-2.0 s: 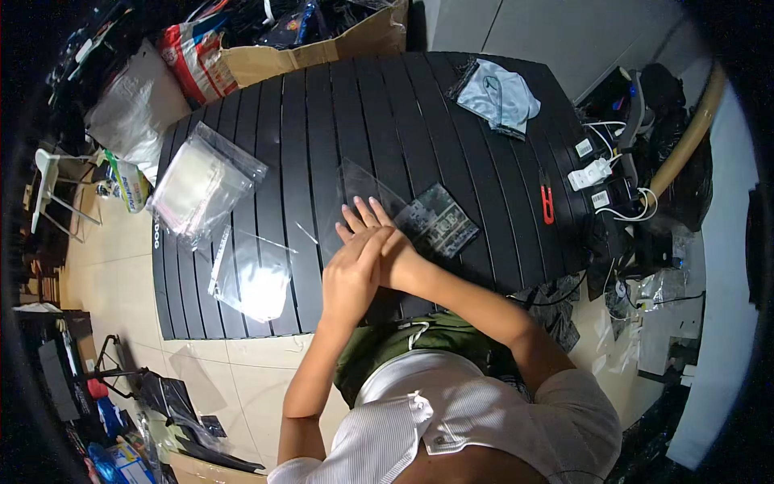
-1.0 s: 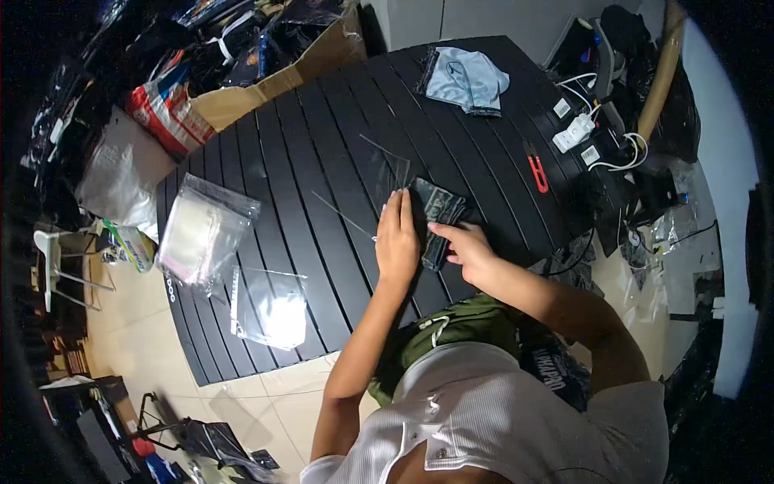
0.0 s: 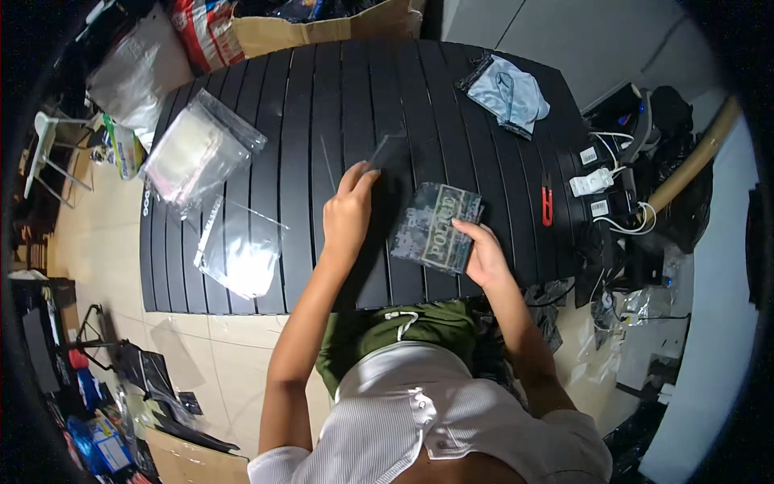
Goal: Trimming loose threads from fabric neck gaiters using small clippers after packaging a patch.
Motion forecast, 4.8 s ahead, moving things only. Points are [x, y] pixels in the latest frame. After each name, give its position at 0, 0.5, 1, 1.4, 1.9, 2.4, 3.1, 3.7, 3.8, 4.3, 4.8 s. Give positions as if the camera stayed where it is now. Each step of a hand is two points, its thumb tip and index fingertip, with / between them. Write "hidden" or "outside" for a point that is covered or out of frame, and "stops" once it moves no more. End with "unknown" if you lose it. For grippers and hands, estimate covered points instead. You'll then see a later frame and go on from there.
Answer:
folded camouflage POLICE fabric: [437, 227] [440, 226] [434, 210] [444, 206] [437, 217] [436, 230] [415, 235] [424, 229] [415, 225] [397, 245] [395, 240]
clear plastic bag: [363, 166] [369, 161] [377, 162] [387, 177] [384, 192] [401, 193] [390, 208] [418, 220] [416, 214] [391, 230] [391, 228]
left hand: [367, 184]/[372, 169] [375, 182]/[374, 166] [391, 193]/[397, 166] [399, 220]/[416, 180] [400, 254]/[431, 197] [406, 268]/[438, 219] [416, 284]/[442, 235] [450, 311]/[485, 276] [447, 312]/[459, 269] [357, 240]/[361, 206] [397, 253]/[360, 211]
right hand: [457, 221]/[448, 216] [461, 228]/[453, 214] [461, 199]/[442, 191] [468, 192]/[445, 186] [455, 208]/[435, 199] [465, 237]/[442, 219] [434, 254]/[414, 235] [457, 263]/[441, 249] [451, 279]/[433, 263] [428, 259]/[411, 241] [426, 249]/[406, 240]

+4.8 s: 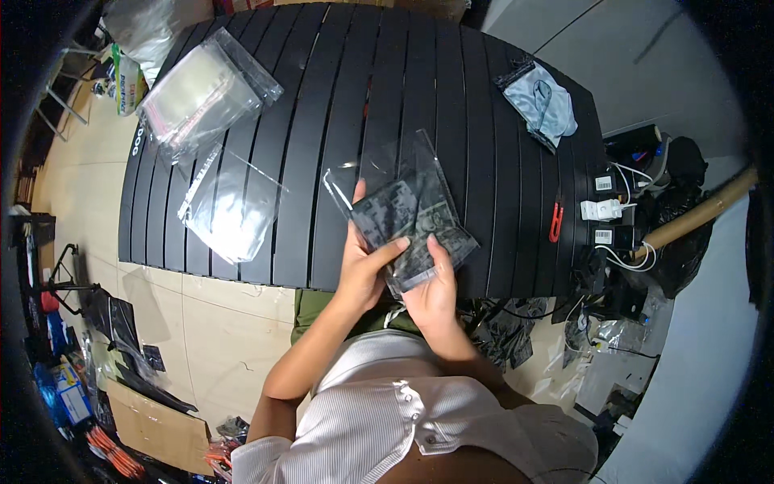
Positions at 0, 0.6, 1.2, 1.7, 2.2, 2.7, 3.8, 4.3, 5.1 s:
folded camouflage POLICE fabric: [411, 227] [400, 225] [404, 222] [401, 207] [398, 199] stops
clear plastic bag: [402, 212] [400, 225] [407, 229] [403, 215] [399, 209] stops
left hand: [407, 241]/[370, 187] [380, 233]/[396, 223] [367, 224]/[361, 207] [407, 276]/[395, 224] [394, 264]/[410, 236] [379, 246]/[388, 216] [370, 212]/[372, 183] [365, 210]/[367, 181] [392, 272]/[411, 250]
right hand: [433, 241]/[414, 227] [395, 266]/[398, 240] [402, 253]/[398, 229] [427, 271]/[429, 246] [413, 270]/[409, 249] [427, 258]/[416, 229] [390, 270]/[385, 233] unknown

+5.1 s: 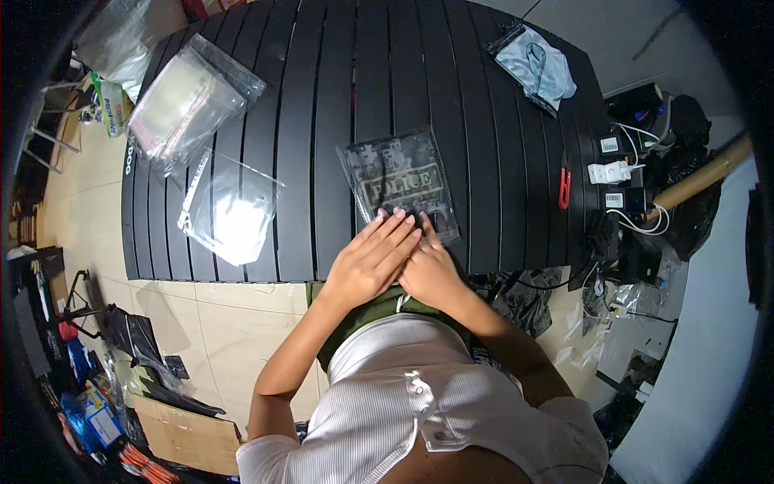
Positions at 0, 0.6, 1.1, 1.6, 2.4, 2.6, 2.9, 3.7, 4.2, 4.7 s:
folded camouflage POLICE fabric: [395, 179] [394, 178] [395, 178] [394, 178] [426, 245] [423, 246] [417, 246] [415, 220] [419, 226] [419, 232]
clear plastic bag: [398, 191] [396, 192] [398, 193] [395, 191] [428, 232] [424, 236] [419, 234] [415, 210] [417, 214] [417, 223]
left hand: [400, 255]/[417, 230] [371, 199]/[364, 160] [375, 225]/[372, 179] [361, 245]/[370, 221] [385, 210]/[370, 172] [388, 203]/[390, 178] [406, 218]/[402, 201] [419, 218]/[411, 180] [364, 180]/[353, 169] [373, 181]/[372, 175]
right hand: [394, 264]/[393, 240] [401, 263]/[400, 224] [435, 276]/[425, 264] [458, 222]/[457, 215] [504, 176]/[500, 173] [474, 193]/[467, 177] [436, 220]/[437, 204] [426, 217]/[425, 179] [429, 201]/[431, 177] [390, 182]/[388, 169]

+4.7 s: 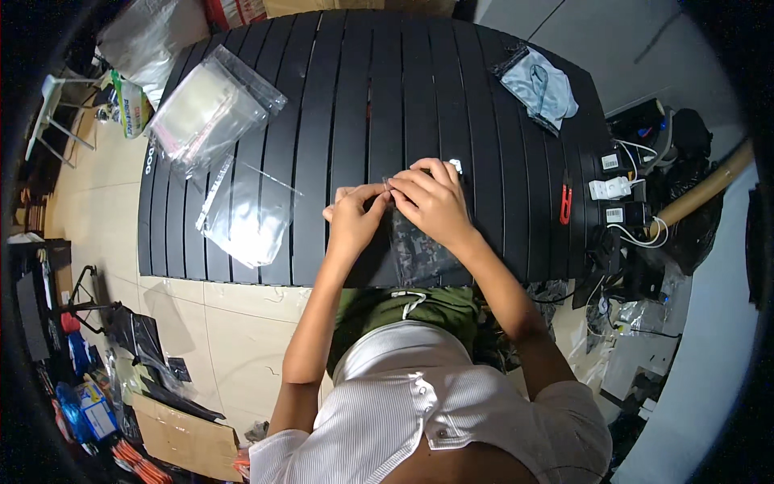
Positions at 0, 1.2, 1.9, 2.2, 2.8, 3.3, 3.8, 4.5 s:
folded camouflage POLICE fabric: [426, 244] [427, 228] [427, 228] [427, 228] [427, 228] [431, 224] [425, 225] [423, 214]
clear plastic bag: [424, 236] [424, 216] [424, 216] [424, 216] [424, 216] [428, 212] [422, 215] [422, 205]
left hand: [384, 195]/[383, 190] [393, 191]/[371, 162] [272, 301]/[275, 299] [291, 285]/[284, 275] [284, 293]/[278, 282] [289, 257]/[307, 275] [367, 177]/[369, 181] [372, 164]/[372, 167]
right hand: [400, 196]/[398, 184] [551, 161]/[545, 160] [358, 300]/[345, 300] [323, 339]/[314, 330] [449, 204]/[433, 197] [461, 168]/[460, 167] [450, 163]/[449, 166] [466, 160]/[459, 163]

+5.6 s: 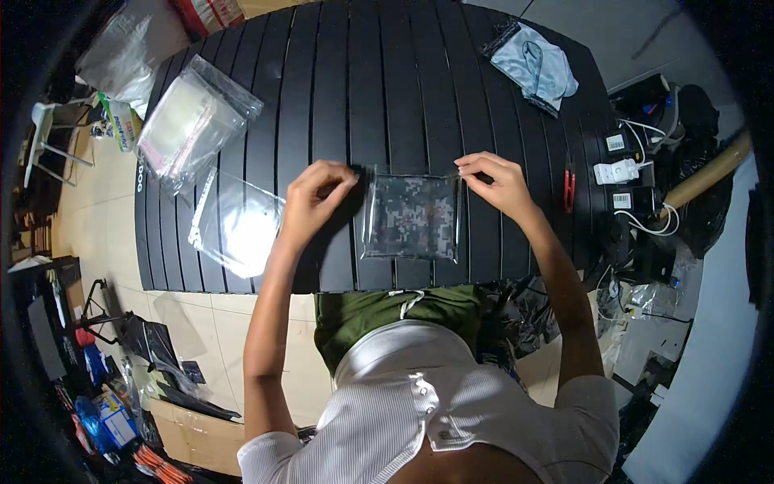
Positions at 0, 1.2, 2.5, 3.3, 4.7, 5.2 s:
folded camouflage POLICE fabric: [412, 217] [420, 153] [413, 209] [413, 215] [416, 213] [431, 195]
clear plastic bag: [412, 213] [419, 152] [413, 201] [413, 213] [416, 211] [431, 195]
left hand: [353, 185]/[352, 172] [348, 145]/[332, 116] [363, 154]/[362, 142] [363, 175]/[366, 171] [364, 187]/[358, 168] [356, 206]/[370, 183]
right hand: [465, 173]/[465, 168] [503, 151]/[497, 143] [465, 156]/[459, 156] [467, 180]/[462, 174] [472, 186]/[470, 168] [493, 212]/[492, 193]

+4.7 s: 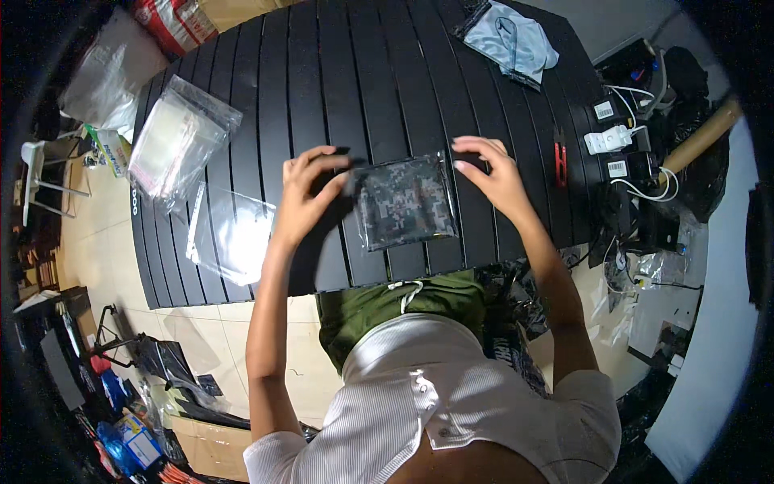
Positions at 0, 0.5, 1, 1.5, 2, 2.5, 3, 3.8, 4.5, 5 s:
folded camouflage POLICE fabric: [405, 203] [414, 184] [416, 166] [418, 160] [426, 173] [513, 254] [549, 273] hidden hidden hidden
clear plastic bag: [405, 202] [414, 184] [416, 166] [418, 160] [426, 173] [513, 252] [549, 273] hidden hidden hidden
light blue neck gaiter: [510, 44] [510, 44] [510, 44] [510, 44] [510, 44] [510, 44] [510, 44] [510, 44] [685, 60] [555, 223]
left hand: [349, 184]/[342, 166] [340, 203]/[350, 178] [408, 158]/[396, 125] [411, 161]/[409, 132] [396, 173]/[377, 141] [502, 222]/[502, 173] [576, 246]/[575, 225] [408, 160]/[410, 141] [440, 180]/[429, 150] [346, 207]/[350, 198]
right hand: [459, 171]/[455, 153] [480, 194]/[476, 174] [423, 170]/[426, 134] [420, 173]/[422, 137] [462, 153]/[467, 139] [549, 251]/[545, 240] [562, 305]/[558, 300] [564, 121]/[570, 114] unknown

